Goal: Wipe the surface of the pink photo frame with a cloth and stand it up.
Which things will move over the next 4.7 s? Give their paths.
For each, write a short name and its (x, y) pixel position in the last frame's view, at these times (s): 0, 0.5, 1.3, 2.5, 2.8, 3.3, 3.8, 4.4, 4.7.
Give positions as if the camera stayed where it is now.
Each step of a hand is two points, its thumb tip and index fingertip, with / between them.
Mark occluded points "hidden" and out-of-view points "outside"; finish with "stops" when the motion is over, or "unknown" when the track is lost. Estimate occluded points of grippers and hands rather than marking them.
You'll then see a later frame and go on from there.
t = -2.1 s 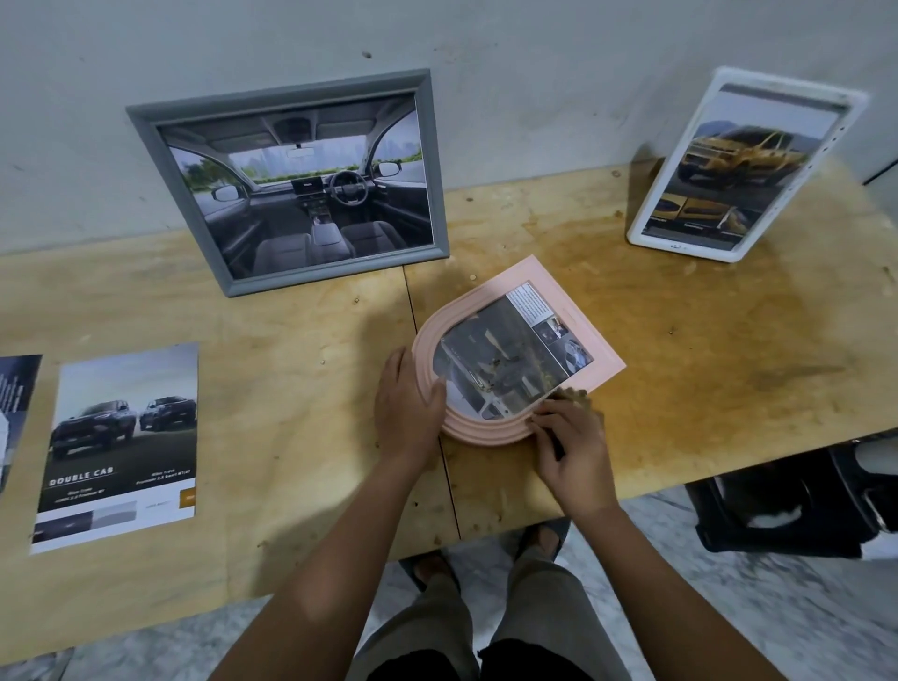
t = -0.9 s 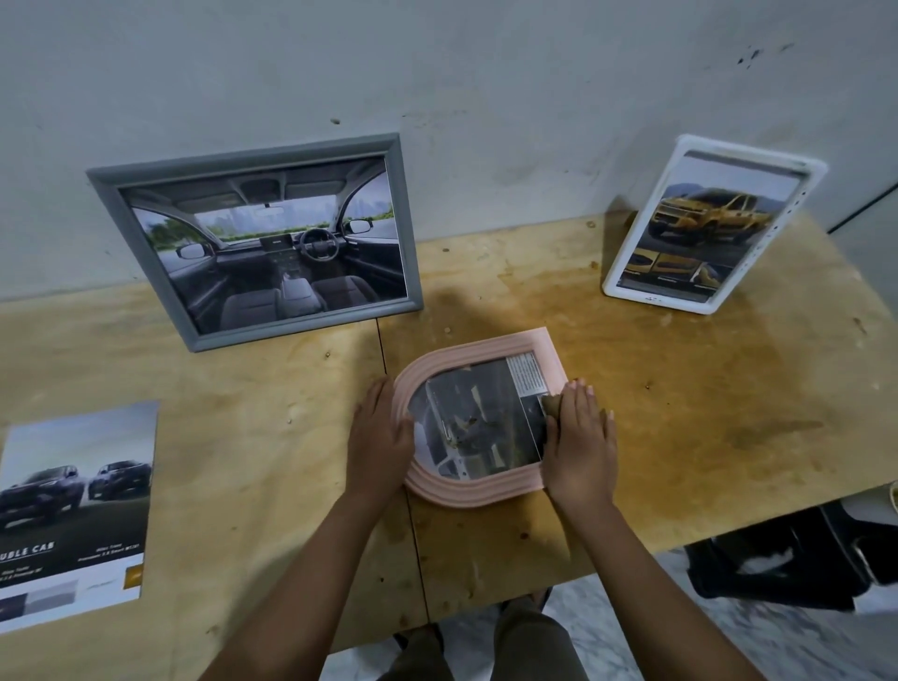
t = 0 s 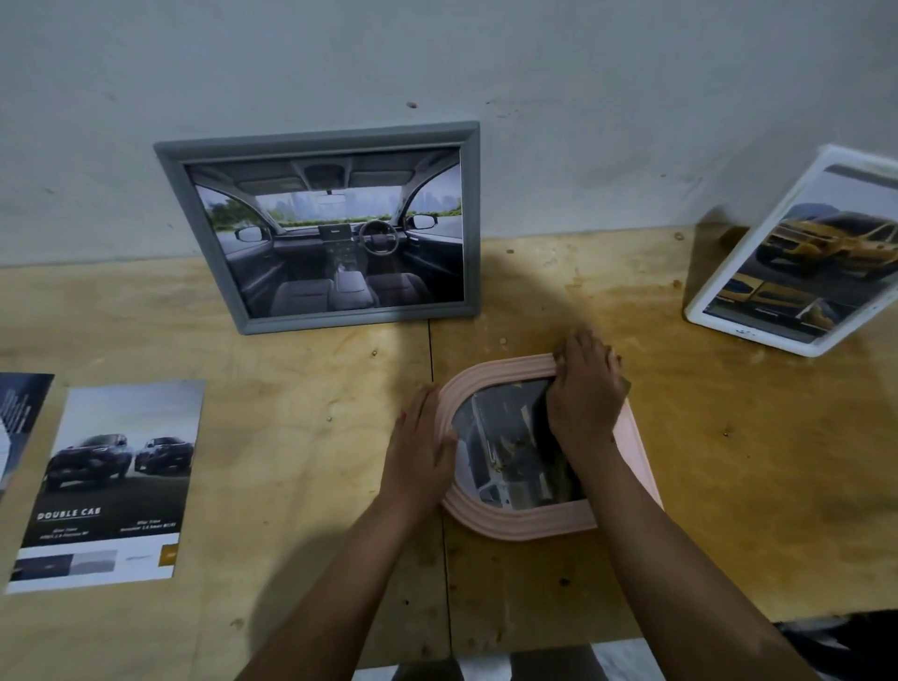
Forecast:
pink arched photo frame: (536, 448) (535, 450) (532, 449) (537, 448) (536, 449) (539, 445) (537, 446) (554, 457) (567, 449)
brown cloth: (578, 348) (531, 361) (569, 370) (500, 366) (498, 364) (431, 418) (635, 344) (567, 420) (502, 480)
left hand: (455, 424)/(435, 384) (452, 428)/(431, 386) (452, 425)/(433, 382) (437, 418)/(414, 386) (426, 441)/(429, 428) (421, 444)/(423, 433) (425, 437)/(422, 421) (448, 442)/(431, 477) (471, 437)/(446, 449)
right hand: (565, 364)/(568, 341) (552, 329)/(532, 321) (562, 379)/(580, 362) (510, 377)/(504, 362) (507, 373)/(501, 359) (439, 423)/(433, 407) (626, 340)/(628, 336) (579, 397)/(576, 392) (461, 531)/(451, 489)

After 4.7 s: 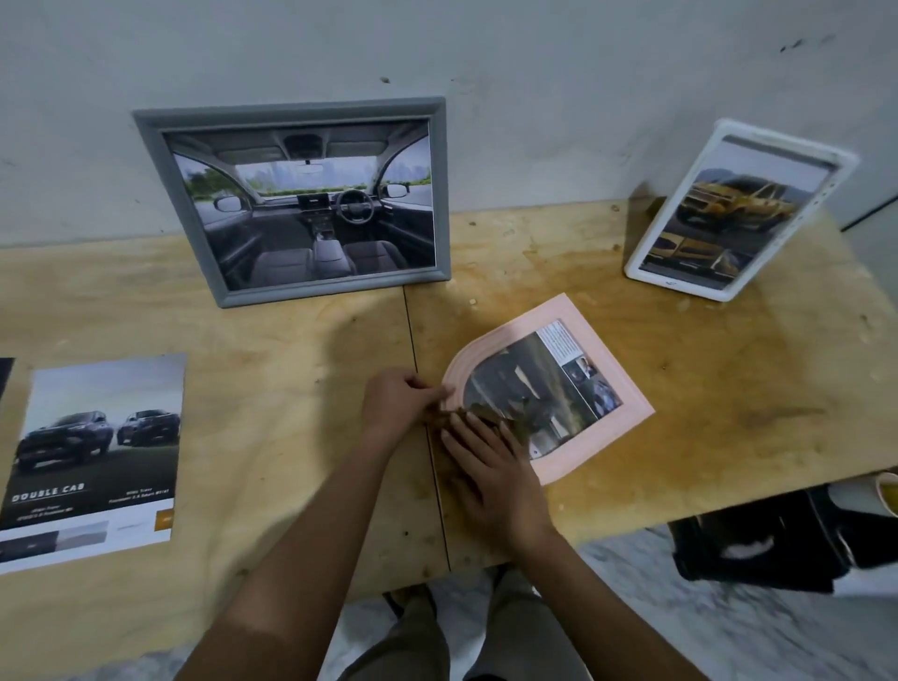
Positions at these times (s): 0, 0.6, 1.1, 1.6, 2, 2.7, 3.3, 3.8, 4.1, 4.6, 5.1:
pink arched photo frame: (542, 389) (539, 405) (547, 391) (551, 397) (546, 425) (536, 409) (538, 418) (543, 411) (540, 418) stops
brown cloth: (487, 420) (615, 445) (569, 357) (532, 380) (513, 400) (495, 385) (514, 413) (508, 376) (511, 400) (562, 416) (639, 366)
left hand: (456, 387)/(434, 400) (448, 391)/(442, 384) (455, 383)/(446, 355) (453, 392)/(444, 366) (468, 361)/(453, 340) (442, 412)/(430, 387) (439, 377)/(435, 361) (452, 416)/(446, 402) (448, 408)/(438, 393) (453, 411)/(437, 395) (466, 371)/(440, 359)
right hand: (454, 467)/(442, 433) (631, 437)/(618, 422) (540, 363)/(568, 338) (508, 403)/(500, 373) (498, 421)/(485, 398) (477, 413)/(464, 389) (500, 438)/(483, 430) (484, 386)/(470, 364) (495, 415)/(477, 393) (549, 403)/(533, 412) (633, 389)/(642, 367)

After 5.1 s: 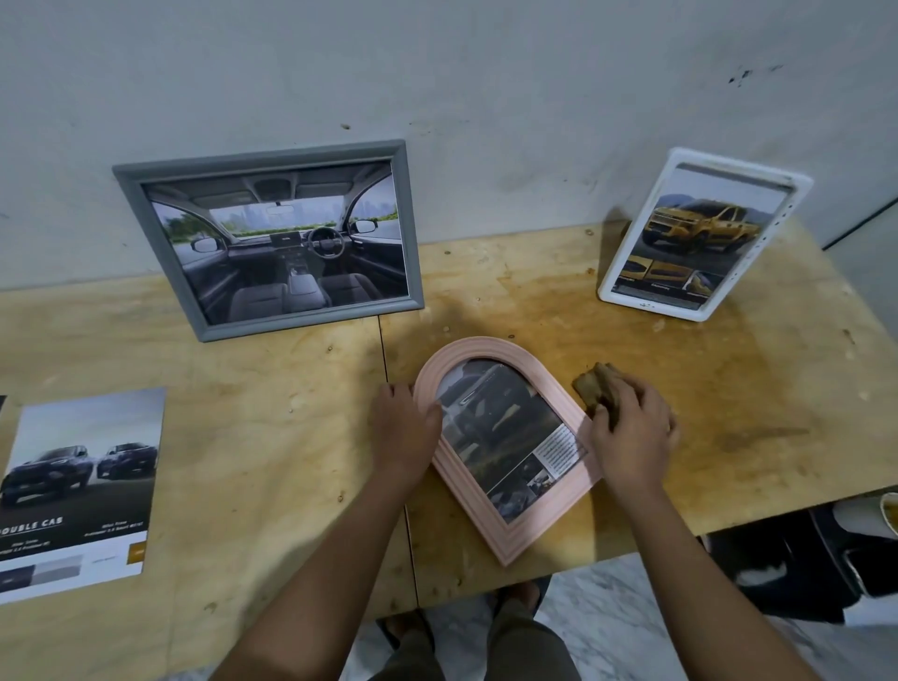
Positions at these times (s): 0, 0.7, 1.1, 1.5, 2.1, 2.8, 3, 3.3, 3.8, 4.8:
pink arched photo frame: (508, 444) (503, 445) (496, 440) (510, 340) (496, 393) (479, 413) (470, 413) (468, 411) (468, 412) (473, 422)
brown cloth: (596, 388) (622, 408) stops
left hand: (435, 396)/(411, 384) (437, 413)/(415, 395) (421, 420)/(408, 401) (407, 351)/(406, 333) (382, 370)/(400, 358) (449, 410)/(424, 349) (470, 422)/(458, 358) (466, 423)/(460, 363) (464, 425)/(458, 364) (441, 403)/(429, 355)
right hand: (602, 410)/(612, 386) (583, 442)/(618, 447) (567, 436)/(580, 440) (591, 375)/(605, 350) (565, 443)/(567, 406) (564, 434)/(557, 434) (533, 417)/(537, 377) (499, 438)/(501, 372) (489, 449)/(512, 374) (503, 440)/(528, 384)

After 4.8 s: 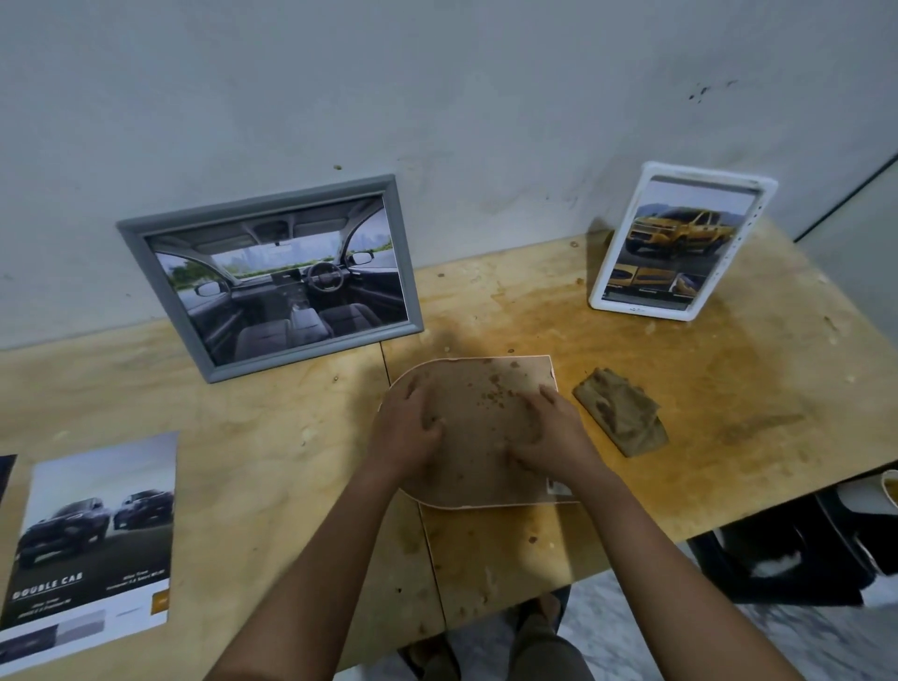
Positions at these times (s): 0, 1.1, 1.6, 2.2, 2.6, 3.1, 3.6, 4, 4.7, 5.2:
pink arched photo frame: (477, 431) (491, 357) (474, 408) (484, 425) (497, 424) (492, 418) (488, 421) (498, 421) (497, 423) (488, 386)
brown cloth: (620, 411) (620, 411) (620, 411) (610, 391) (611, 389) (551, 357) (566, 442) (422, 538) (634, 383) (616, 385)
left hand: (444, 416)/(428, 371) (350, 360)/(362, 351) (381, 414)/(372, 392) (394, 446)/(393, 430) (403, 448)/(395, 432) (404, 401)/(396, 392) (404, 407)/(396, 402) (413, 406)/(407, 401) (419, 455)/(410, 457) (421, 369)/(414, 355)
right hand: (508, 446)/(526, 389) (605, 359)/(594, 357) (566, 425)/(572, 403) (615, 399)/(656, 384) (621, 381)/(629, 385) (556, 383)/(539, 338) (552, 459)/(550, 426) (418, 556)/(401, 534) (593, 414)/(604, 374) (541, 387)/(547, 362)

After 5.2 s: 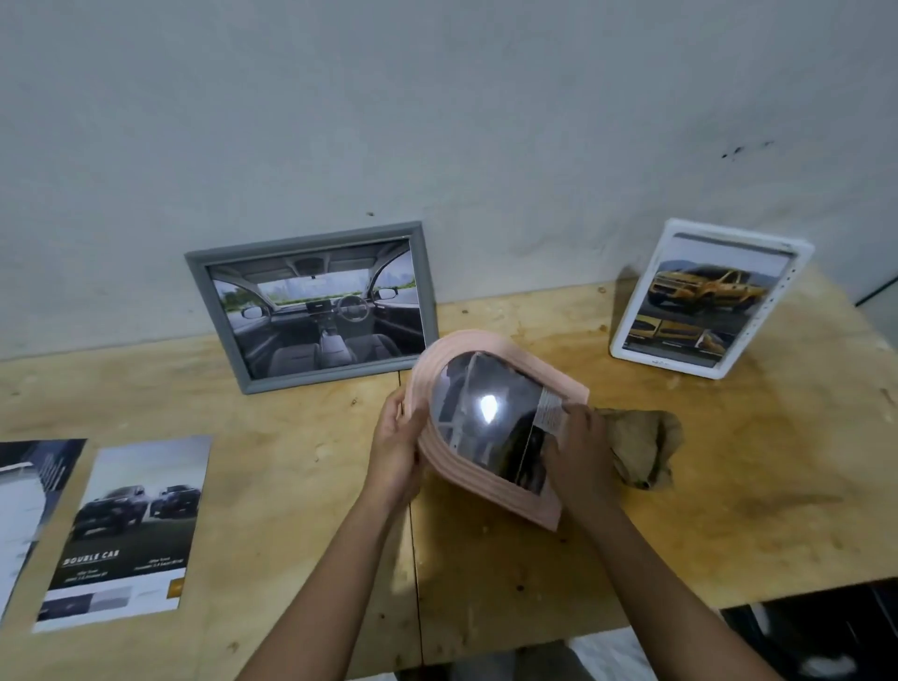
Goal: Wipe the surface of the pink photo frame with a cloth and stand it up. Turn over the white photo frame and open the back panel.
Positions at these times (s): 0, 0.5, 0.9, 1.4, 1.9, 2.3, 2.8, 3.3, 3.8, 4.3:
pink arched photo frame: (495, 424) (525, 291) (528, 258) (513, 261) stops
white photo frame: (707, 300) (707, 300) (707, 300) (707, 300) (707, 300) (714, 288) (669, 313) (484, 446) (456, 478) (468, 482)
brown back panel with stand: hidden hidden hidden hidden hidden hidden hidden (484, 444) (455, 475) (466, 481)
left hand: (428, 401)/(426, 386) (459, 217)/(467, 218) (470, 201)/(469, 191) (459, 217)/(454, 198) (620, 198)/(622, 183) (696, 204)/(685, 231) (628, 236)/(634, 231) (405, 376)/(413, 362) (384, 429)/(391, 406) (379, 449)/(372, 433)
right hand: (552, 431)/(563, 406) (578, 309)/(599, 288) (573, 272)/(587, 259) (557, 276)/(571, 250) (728, 342)/(726, 342) (735, 348)/(738, 335) (709, 387)/(714, 387) (553, 490)/(548, 464) (519, 529)/(513, 506) (482, 483)/(491, 466)

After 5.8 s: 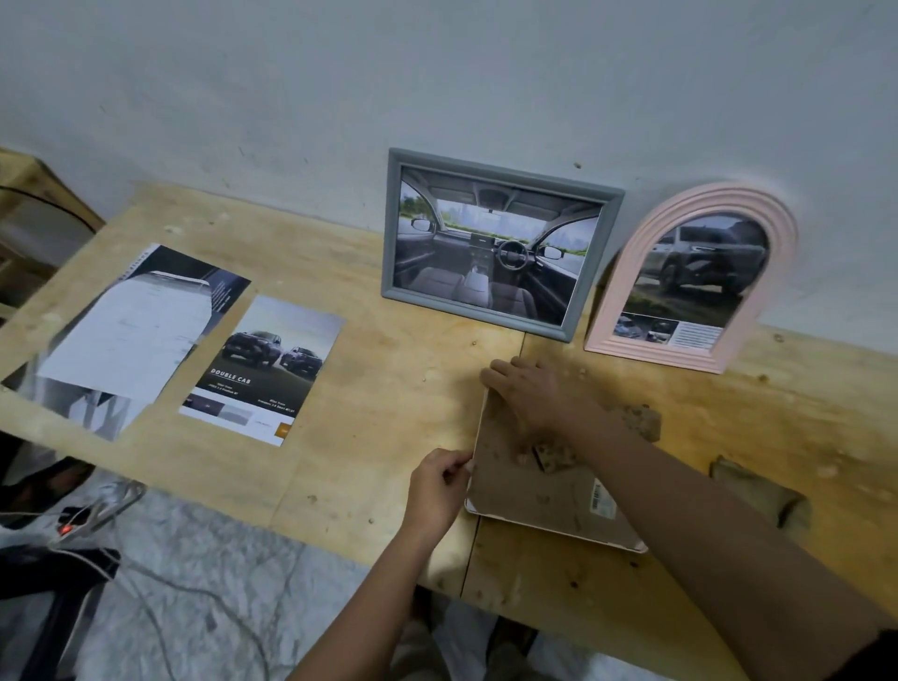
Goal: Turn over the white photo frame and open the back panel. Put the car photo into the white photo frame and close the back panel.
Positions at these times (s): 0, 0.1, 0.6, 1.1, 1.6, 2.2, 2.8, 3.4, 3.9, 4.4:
white photo frame: (556, 470) (556, 467) (559, 461) (558, 473) (502, 459) (446, 441) stops
brown back panel with stand: (556, 470) (556, 468) (559, 461) (566, 455) (606, 415) (657, 451) (625, 439) stops
left hand: (471, 459)/(479, 455) (469, 459)/(481, 453) (484, 420)/(482, 434) (481, 426)/(478, 430) (439, 406)/(442, 419) (365, 406)/(371, 404) (403, 421)/(393, 386) (433, 447)/(408, 379) (430, 444)/(402, 376) (434, 441)/(401, 377)
right hand: (510, 451)/(480, 379) (509, 450)/(481, 378) (516, 436)/(496, 374) (502, 383)/(503, 373) (708, 351)/(690, 363) (715, 531)/(720, 526) (600, 467)/(630, 454) (450, 480)/(507, 395) (456, 477)/(498, 387) (461, 470)/(500, 390)

